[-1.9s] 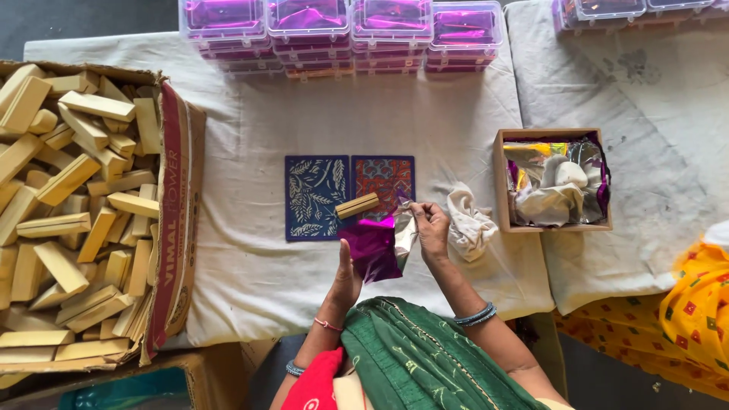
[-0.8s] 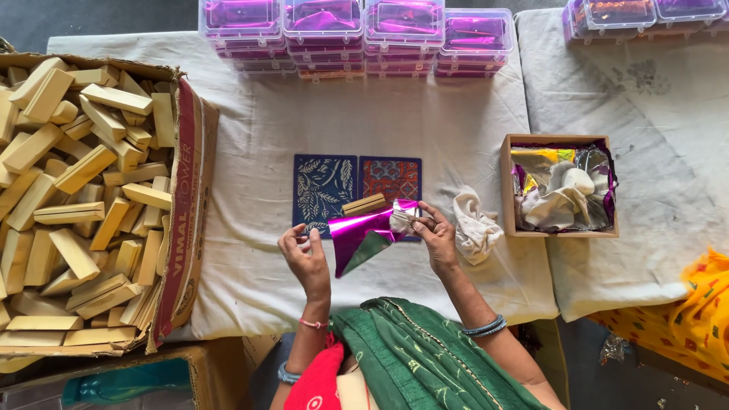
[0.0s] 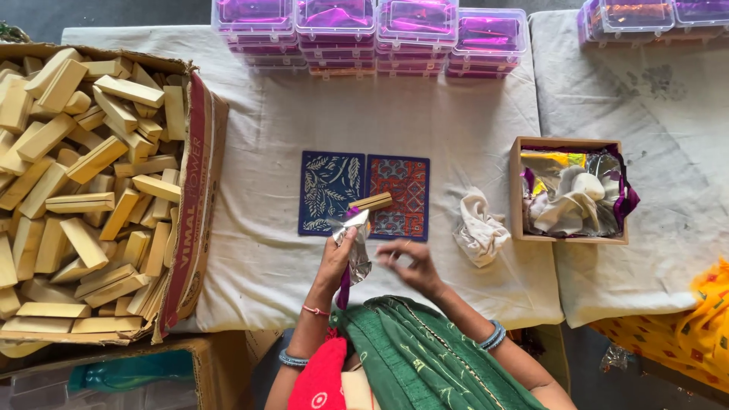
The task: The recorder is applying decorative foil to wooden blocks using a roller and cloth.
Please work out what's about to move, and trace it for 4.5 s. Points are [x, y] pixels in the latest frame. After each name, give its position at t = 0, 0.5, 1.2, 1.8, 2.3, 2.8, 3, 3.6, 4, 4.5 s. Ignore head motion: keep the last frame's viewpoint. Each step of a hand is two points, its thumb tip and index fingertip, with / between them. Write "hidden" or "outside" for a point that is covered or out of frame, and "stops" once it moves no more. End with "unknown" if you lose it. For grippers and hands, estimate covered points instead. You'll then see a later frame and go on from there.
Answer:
purple and silver foil sheet: [354, 245] [376, 249] [376, 245] [375, 232] [367, 239] [348, 231] [352, 234] [354, 245] [342, 232] [360, 235]
left hand: [352, 229]/[362, 228] [385, 259]/[382, 266] [377, 240]/[375, 248] [365, 231]/[372, 229] [342, 231]/[357, 227] [332, 212]/[342, 204] [332, 213]/[340, 204] [327, 229]/[323, 232] [358, 236]/[352, 222] [368, 238]/[360, 226]
right hand: [380, 261]/[377, 251] [383, 230]/[379, 229] [404, 223]/[395, 227] [399, 233]/[397, 231] [390, 253]/[387, 244] [381, 228]/[374, 220] [381, 225]/[379, 227] [371, 218]/[367, 227] [375, 225]/[370, 230] [395, 207]/[398, 203]

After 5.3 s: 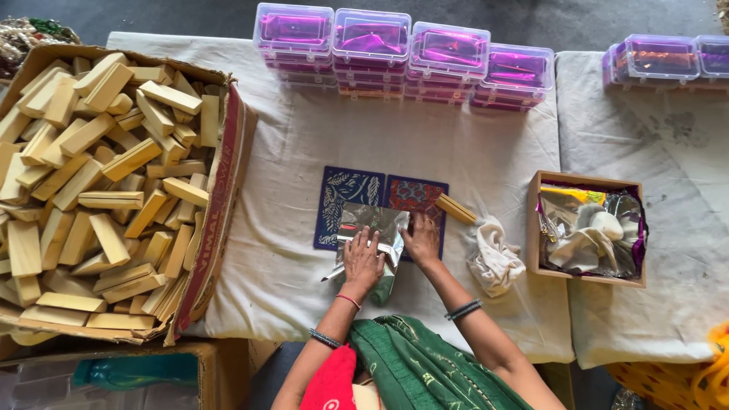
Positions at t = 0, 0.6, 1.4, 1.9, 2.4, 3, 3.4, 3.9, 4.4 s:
grooved wooden block: [456, 210] [456, 210] [456, 210] [455, 212] [377, 251] [387, 230] [401, 209] [378, 219] [390, 206]
left hand: [384, 255]/[376, 231] [389, 250]/[377, 225] [395, 249]/[395, 221] [407, 253]/[396, 224] [397, 252]/[390, 228] [395, 239]/[393, 220] [393, 246]/[397, 222] [398, 250]/[394, 221] [401, 255]/[396, 219]
right hand: [397, 228]/[414, 211] [402, 219]/[413, 201] [426, 216]/[430, 204] [452, 220]/[459, 211] [379, 262]/[377, 244] [390, 239]/[391, 224] [401, 217]/[407, 205] [382, 227]/[383, 211] [391, 216]/[396, 203]

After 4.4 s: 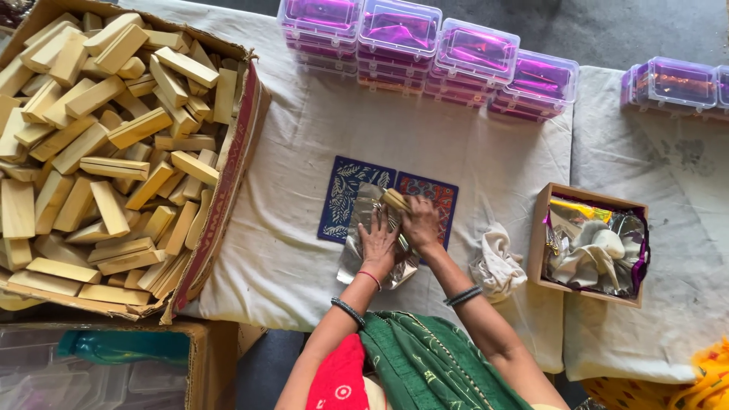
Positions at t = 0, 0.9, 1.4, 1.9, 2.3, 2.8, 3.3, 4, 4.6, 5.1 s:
left hand: [401, 252]/[399, 215] [396, 242]/[393, 219] [405, 270]/[402, 236] [404, 270]/[402, 236] [405, 270]/[403, 236] [405, 270]/[403, 235] [406, 267]/[404, 234] [405, 268]/[404, 234] [395, 267]/[396, 237] [396, 299]/[396, 286]
right hand: [396, 212]/[402, 199] [393, 223]/[397, 207] [401, 221]/[401, 204] [398, 220]/[396, 204] [398, 220]/[399, 203] [412, 204]/[420, 188] [424, 210]/[429, 196] [422, 213]/[421, 209] [412, 222]/[414, 207] [412, 222]/[415, 216]

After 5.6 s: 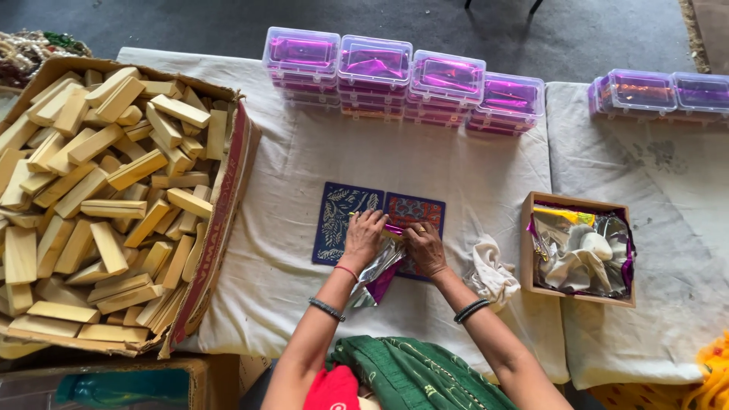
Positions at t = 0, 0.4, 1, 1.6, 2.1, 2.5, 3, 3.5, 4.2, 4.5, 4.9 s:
left hand: [383, 237]/[386, 215] [380, 232]/[385, 218] [381, 248]/[383, 230] [377, 233]/[378, 225] [375, 238]/[381, 220] [373, 257]/[379, 247] [375, 262]/[380, 248] [374, 233]/[373, 225] [375, 231]/[378, 228] stops
right hand: [404, 238]/[404, 230] [416, 238]/[420, 218] [416, 239]/[409, 218] [413, 231]/[409, 220] [412, 239]/[410, 234] [410, 245]/[409, 240] [393, 246]/[394, 231] [396, 243]/[395, 233] [398, 234]/[400, 228] stops

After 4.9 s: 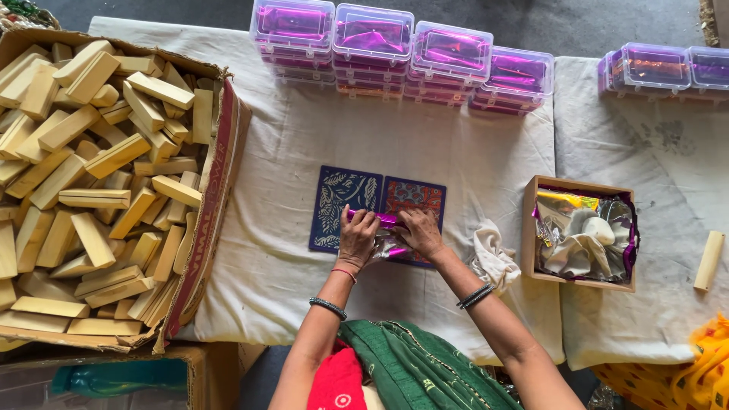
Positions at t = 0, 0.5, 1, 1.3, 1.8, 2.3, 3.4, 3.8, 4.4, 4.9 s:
purple and silver foil sheet: [385, 233] [374, 249] [369, 248] [369, 249] [370, 251] [371, 251] [370, 253] [370, 254] [375, 230] [375, 231]
left hand: [374, 224]/[378, 218] [401, 295]/[397, 273] [400, 303]/[397, 278] [397, 303]/[397, 278] [396, 303]/[397, 278] [397, 303]/[398, 278] [397, 306]/[399, 278] [398, 306]/[400, 278] [411, 296]/[414, 267] [409, 297]/[414, 266]
right hand: [392, 229]/[399, 217] [392, 234]/[393, 218] [391, 236]/[393, 226] [391, 237]/[393, 226] [392, 240]/[393, 225] [394, 236]/[396, 226] [387, 239]/[393, 233] [387, 241]/[389, 225] [394, 222]/[399, 210] [398, 224]/[398, 210]

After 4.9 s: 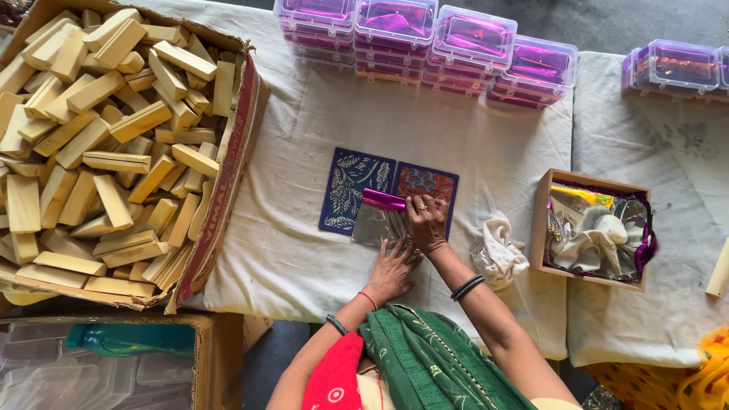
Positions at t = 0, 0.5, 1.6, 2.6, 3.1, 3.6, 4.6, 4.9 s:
purple and silver foil sheet: [384, 216] [382, 218] [390, 184] [399, 194] [398, 194] [396, 204] [397, 199] [400, 159]
left hand: [414, 285]/[421, 255] [411, 286]/[421, 254] [420, 249]/[421, 219] [381, 205]/[391, 184] [376, 217]/[388, 192] [379, 226]/[386, 208] [378, 197]/[383, 187] [381, 164]/[386, 152]
right hand: [408, 210]/[409, 197] [405, 216]/[406, 204] [413, 188]/[414, 170] [417, 218]/[406, 201] [414, 202]/[418, 189] [416, 229]/[407, 215] [412, 204]/[414, 187] [413, 168]/[414, 152]

